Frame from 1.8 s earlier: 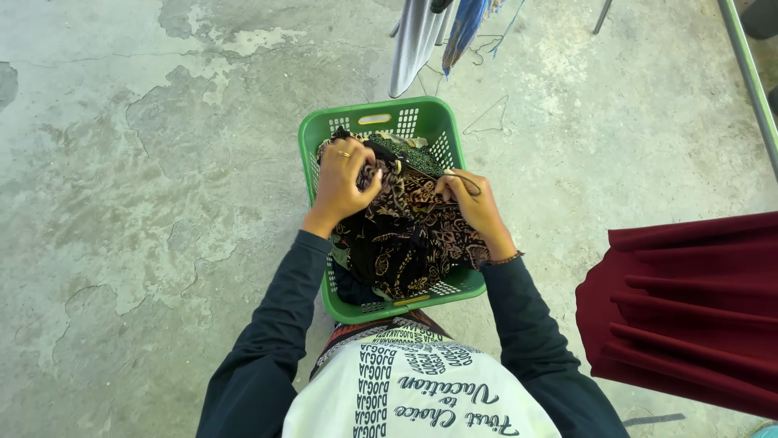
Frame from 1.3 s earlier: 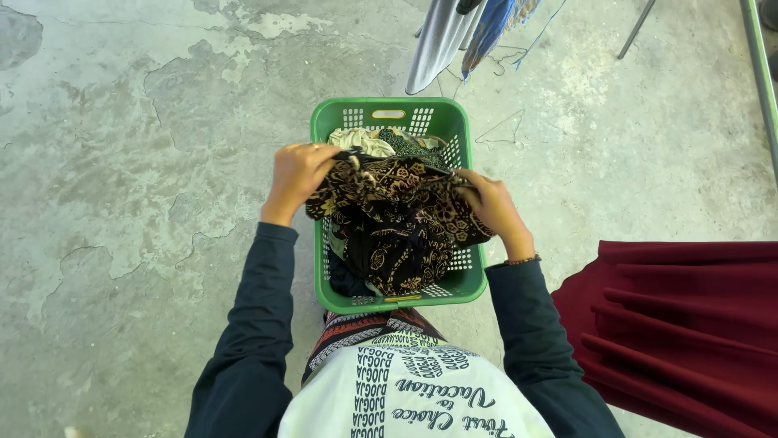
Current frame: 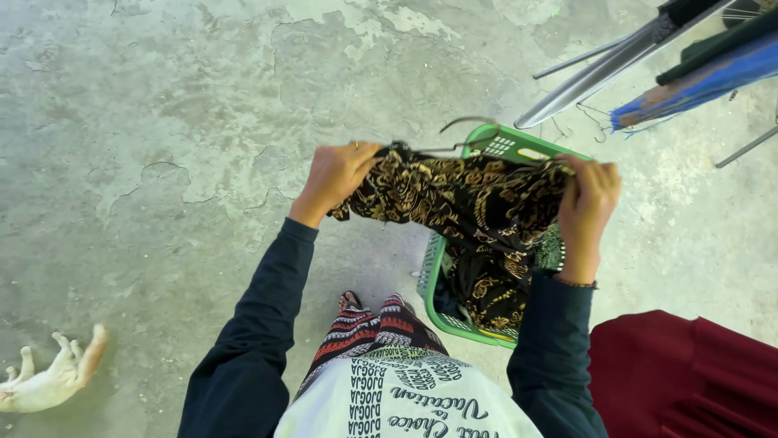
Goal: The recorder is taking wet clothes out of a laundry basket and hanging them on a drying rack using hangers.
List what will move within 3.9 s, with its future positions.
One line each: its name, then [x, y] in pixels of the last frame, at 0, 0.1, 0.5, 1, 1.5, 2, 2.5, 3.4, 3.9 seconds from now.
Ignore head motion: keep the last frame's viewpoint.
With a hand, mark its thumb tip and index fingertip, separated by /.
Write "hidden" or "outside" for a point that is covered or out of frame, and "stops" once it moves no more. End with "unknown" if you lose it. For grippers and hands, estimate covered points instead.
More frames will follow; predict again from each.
black and gold batik dress: [468, 207] [459, 191] [437, 121] [469, 7] outside outside outside [495, 53] [495, 88]
brown wire hanger: [468, 144] [461, 120] [434, 43] outside outside outside outside outside [518, 30]
left hand: [375, 160]/[380, 146] [364, 136]/[368, 122] [349, 69]/[350, 55] outside outside outside outside outside outside
right hand: [571, 177]/[559, 160] [577, 155]/[564, 139] [537, 64]/[529, 48] outside outside outside outside [489, 152]/[490, 162] [477, 138]/[488, 160]

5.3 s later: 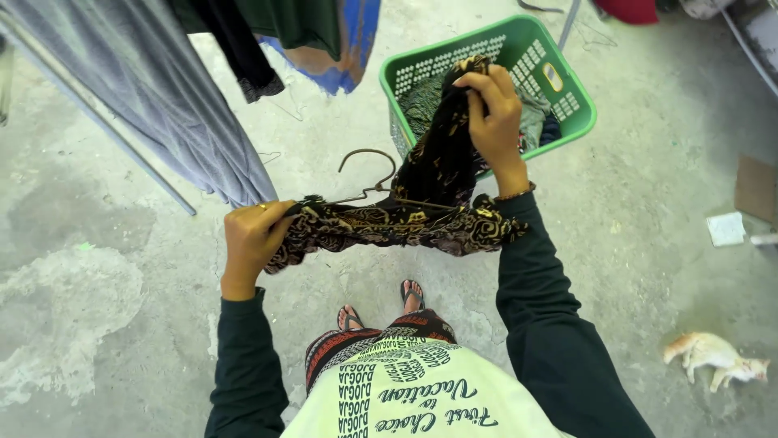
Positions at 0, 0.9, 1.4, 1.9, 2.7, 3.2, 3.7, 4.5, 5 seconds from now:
black and gold batik dress: [413, 213] [258, 216] [236, 222] [110, 42] outside outside [224, 131] stops
brown wire hanger: [377, 191] [185, 173] [118, 101] outside hidden hidden hidden hidden hidden
left hand: [293, 212]/[293, 202] [93, 230]/[84, 223] [15, 169]/[6, 158] outside unknown
right hand: [472, 88]/[465, 82] [276, 137]/[257, 152] [220, 115]/[190, 92] outside unknown

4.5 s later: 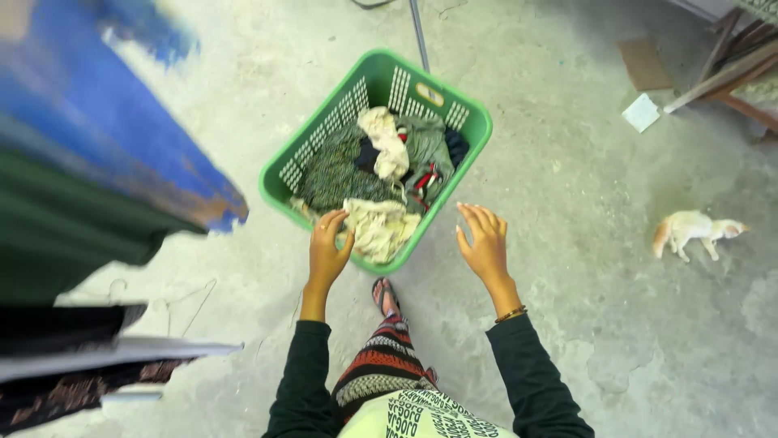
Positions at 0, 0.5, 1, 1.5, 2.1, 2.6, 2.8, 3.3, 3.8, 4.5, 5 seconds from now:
grey shorts with red stripes: [425, 158] [425, 158] [411, 153] [417, 127] outside [385, 55] [375, 68] [358, 85] [338, 39] [422, 59] [416, 93]
left hand: [352, 233]/[347, 216] [386, 146]/[379, 129] [401, 136]/[395, 123] [393, 117]/[383, 101] [414, 63]/[365, 19] [347, 64]/[342, 49] [326, 55]/[314, 40] [290, 36]/[305, 24] outside [429, 7]/outside [456, 24]/[444, 18]
right hand: [458, 230]/[460, 205] [433, 129]/[429, 108] [419, 144]/[414, 125] [425, 95]/[418, 77] outside outside outside [419, 4]/outside [377, 82]/[369, 61] outside outside

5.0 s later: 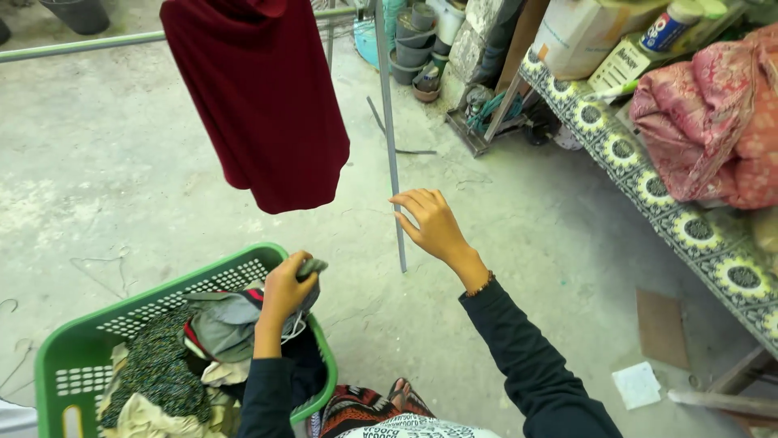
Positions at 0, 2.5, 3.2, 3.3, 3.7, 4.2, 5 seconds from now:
grey shorts with red stripes: [243, 319] [360, 152] [242, 147] [214, 160] [197, 281] [166, 357] [140, 383]
dark wire hanger: hidden hidden outside outside [146, 222] [43, 293] [153, 357]
left hand: [316, 272]/[307, 260] [289, 104]/[292, 65] [164, 92]/[124, 24] [130, 122]/[76, 57] [66, 283]/[38, 282] [52, 365]/[9, 372] outside/[12, 435]
right hand: [396, 215]/[392, 204] outside outside outside [161, 217]/[109, 202] [90, 242]/[113, 267] [166, 320]/[183, 336]

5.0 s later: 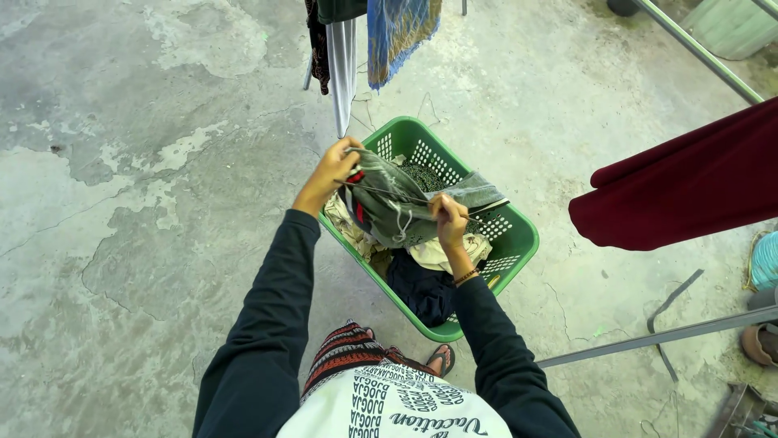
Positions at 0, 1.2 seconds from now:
grey shorts with red stripes: [401, 201] [429, 217]
dark wire hanger: [419, 201] [449, 202]
left hand: [357, 151]/[361, 149] [402, 204]/[404, 193]
right hand: [447, 197]/[437, 212] [459, 186]/[460, 204]

